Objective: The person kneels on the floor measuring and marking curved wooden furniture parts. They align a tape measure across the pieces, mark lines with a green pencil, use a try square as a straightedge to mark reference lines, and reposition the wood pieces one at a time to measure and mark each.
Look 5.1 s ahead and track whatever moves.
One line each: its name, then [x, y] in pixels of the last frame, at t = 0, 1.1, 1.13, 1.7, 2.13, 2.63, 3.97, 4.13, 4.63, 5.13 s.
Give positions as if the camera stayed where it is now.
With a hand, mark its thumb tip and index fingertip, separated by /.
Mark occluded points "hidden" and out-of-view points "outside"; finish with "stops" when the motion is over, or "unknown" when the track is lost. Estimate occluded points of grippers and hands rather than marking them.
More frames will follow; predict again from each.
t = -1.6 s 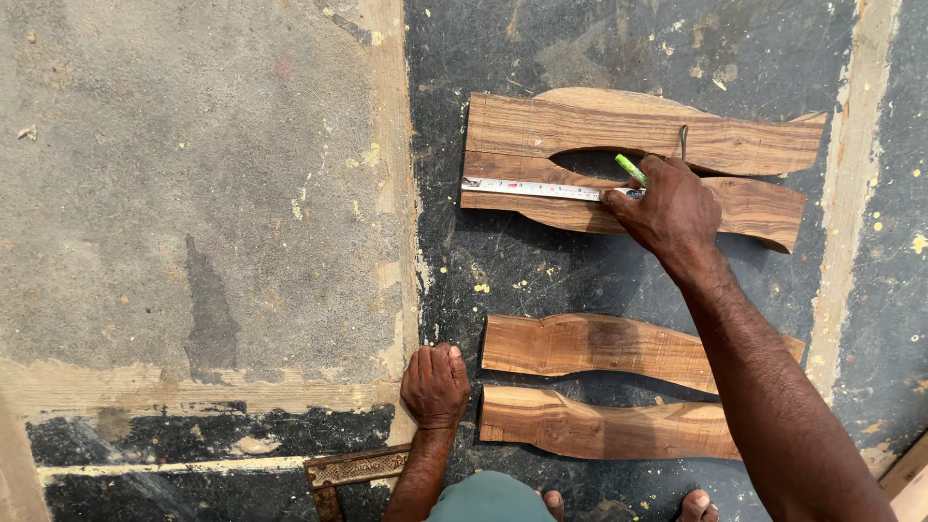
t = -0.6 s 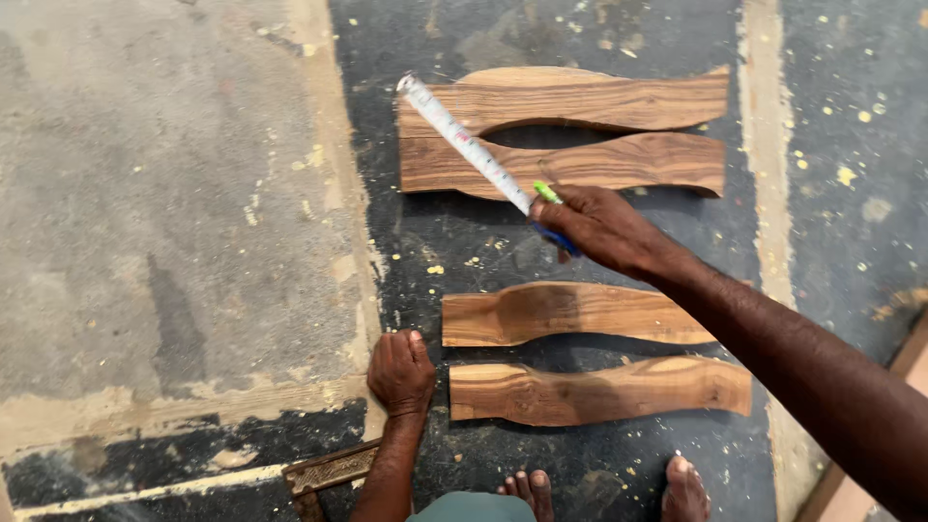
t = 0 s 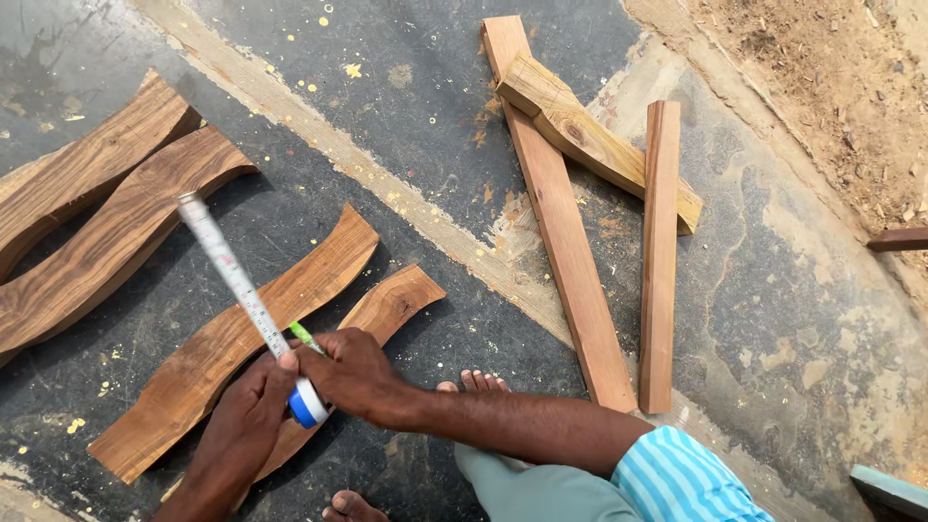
blue and white tape measure: [304, 405] [497, 332] [497, 333] [499, 338] [481, 339] [319, 385] [199, 499] [194, 504] stops
green pencil: [307, 339] [602, 367] [602, 368] [615, 357] [572, 309] [400, 358] [255, 406] [255, 404] [254, 405] [257, 397]
left hand: [283, 360]/[303, 362] [504, 330]/[495, 333] [504, 330]/[495, 333] [508, 336]/[501, 340] [487, 341]/[483, 341] [318, 368]/[315, 367] [213, 460]/[218, 446] stops
right hand: [302, 345]/[298, 360] [565, 390]/[607, 362] [565, 390]/[607, 363] [586, 361]/[613, 350] [574, 325]/[578, 296] [407, 374]/[405, 364] [242, 427]/[241, 419] [241, 427]/[243, 418] [238, 428]/[238, 419] [239, 420]/[242, 407]

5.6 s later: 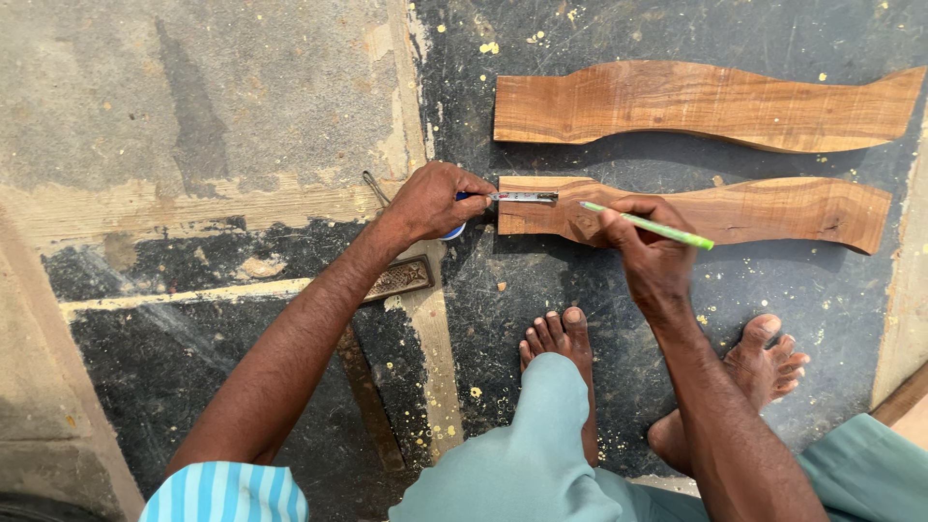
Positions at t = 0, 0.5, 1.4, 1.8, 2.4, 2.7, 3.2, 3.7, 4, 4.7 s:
green pencil: [648, 226] [611, 232] [611, 230] [650, 221] [654, 191] [649, 191] [642, 192] [659, 191] [583, 243] [572, 225]
right hand: [619, 211]/[610, 216] [576, 219]/[575, 206] [575, 217]/[575, 208] [607, 193]/[606, 176] [626, 178]/[624, 177] [618, 179]/[620, 177] [612, 177]/[610, 178] [634, 169]/[627, 165] [548, 224]/[539, 215] [533, 213]/[530, 203]

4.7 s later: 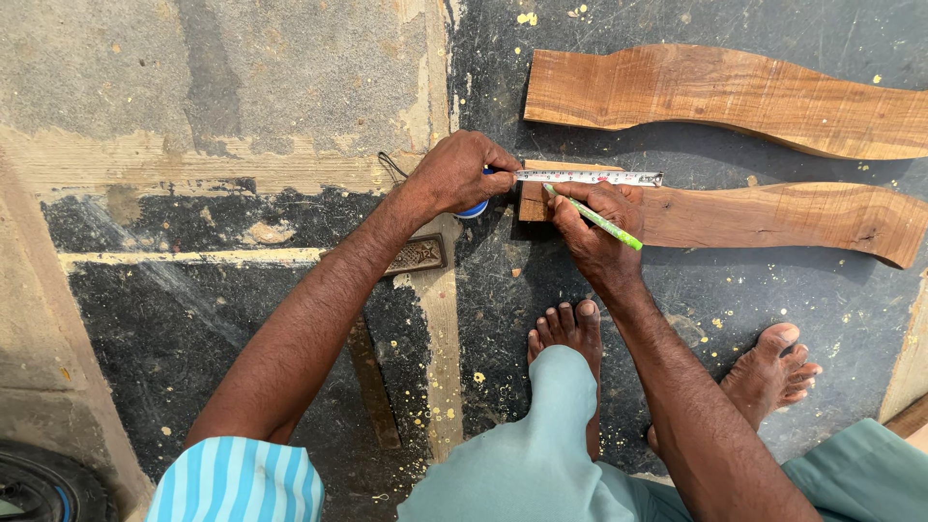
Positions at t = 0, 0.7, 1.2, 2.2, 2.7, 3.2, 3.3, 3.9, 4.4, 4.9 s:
blue and white tape measure: [471, 206] [471, 206] [471, 206] [464, 368] stops
green pencil: [594, 218] [595, 217] [627, 210] [332, 317] [490, 246] [511, 196] [498, 177] [505, 202] [494, 205] [497, 208]
metal try square with ornate handle: [409, 255] [409, 255] [409, 255] [355, 261] [558, 142] [572, 101] [577, 96] [549, 136] stops
wider curved wooden piece: [735, 90] [735, 90] [735, 90] [735, 90] [735, 90] [744, 52] [737, 57] stops
left hand: [510, 182]/[517, 174] [512, 182]/[519, 174] [515, 177]/[520, 169] [360, 312]/[327, 315] [507, 244]/[503, 245] [522, 194]/[507, 195] [515, 181]/[500, 188] [524, 207]/[517, 198] [520, 204]/[519, 217] [522, 206]/[522, 223]
right hand: [556, 201]/[553, 191] [556, 202]/[552, 190] [586, 189]/[581, 179] [390, 255]/[385, 223] [586, 176]/[589, 112] [596, 143]/[607, 77] [595, 146]/[610, 87] [569, 238]/[565, 140] stops

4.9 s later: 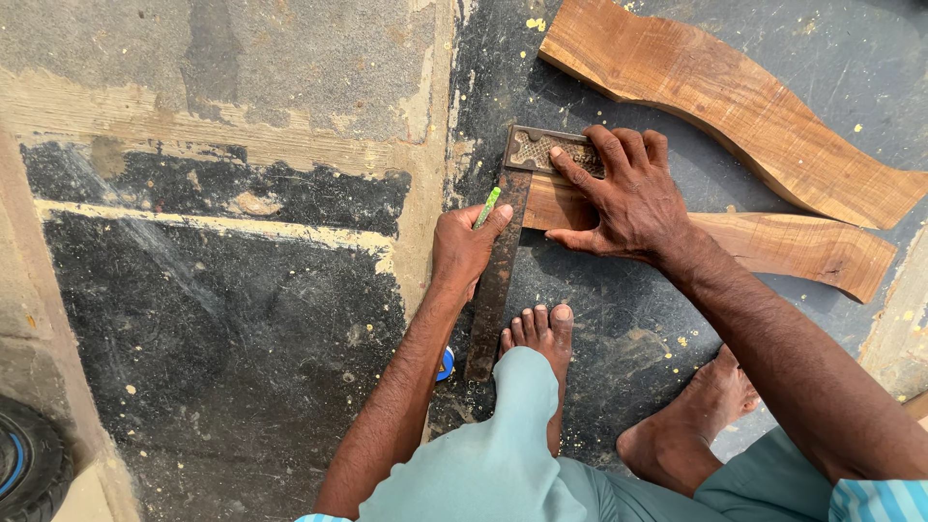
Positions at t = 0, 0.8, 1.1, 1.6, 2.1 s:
green pencil: [486, 209] [514, 249] [544, 242] [540, 239] [535, 249]
left hand: [510, 210]/[508, 227] [523, 229]/[517, 202] [550, 238]/[540, 204] [550, 234]/[537, 204] [543, 247]/[536, 212]

